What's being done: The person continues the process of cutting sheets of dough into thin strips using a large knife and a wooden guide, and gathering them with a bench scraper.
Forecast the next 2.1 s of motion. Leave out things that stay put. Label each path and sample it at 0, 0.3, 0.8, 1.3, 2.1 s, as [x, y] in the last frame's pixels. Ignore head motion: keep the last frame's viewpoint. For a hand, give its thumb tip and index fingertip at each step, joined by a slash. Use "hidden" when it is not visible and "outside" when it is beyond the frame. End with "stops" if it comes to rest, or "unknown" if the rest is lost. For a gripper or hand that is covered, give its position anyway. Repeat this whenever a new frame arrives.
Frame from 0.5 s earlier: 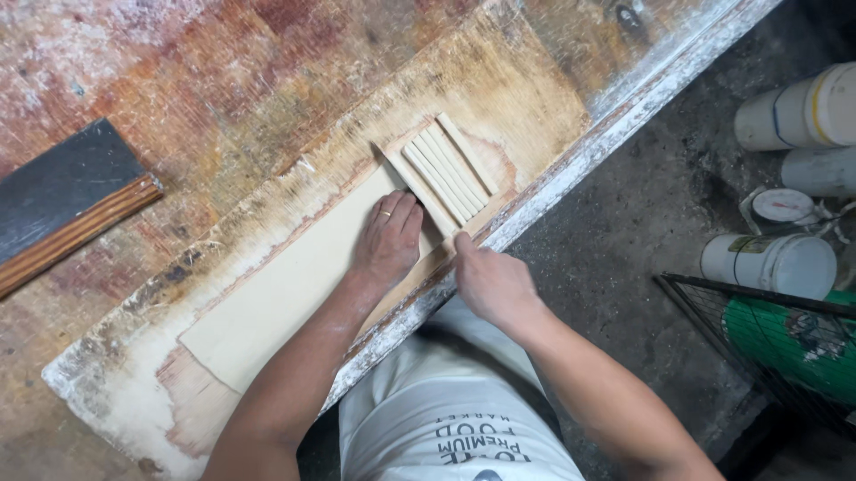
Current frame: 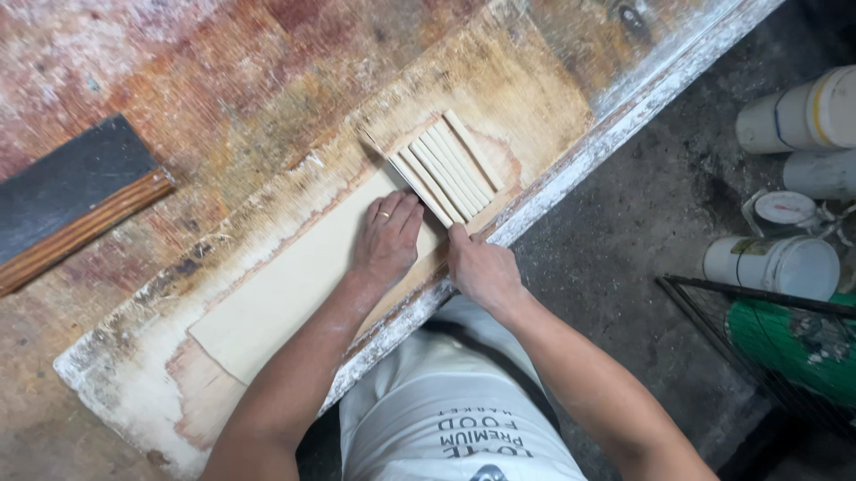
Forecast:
large knife: [409, 186] [413, 203] [404, 194] [401, 201] [401, 226]
left hand: [413, 228]/[422, 219] [411, 230]/[419, 222] [408, 235]/[417, 225] [397, 243]/[407, 231] [389, 245]/[398, 235]
right hand: [457, 261]/[462, 256] [465, 278]/[468, 273] [452, 271]/[458, 265] [449, 272]/[453, 263] [448, 289]/[453, 284]

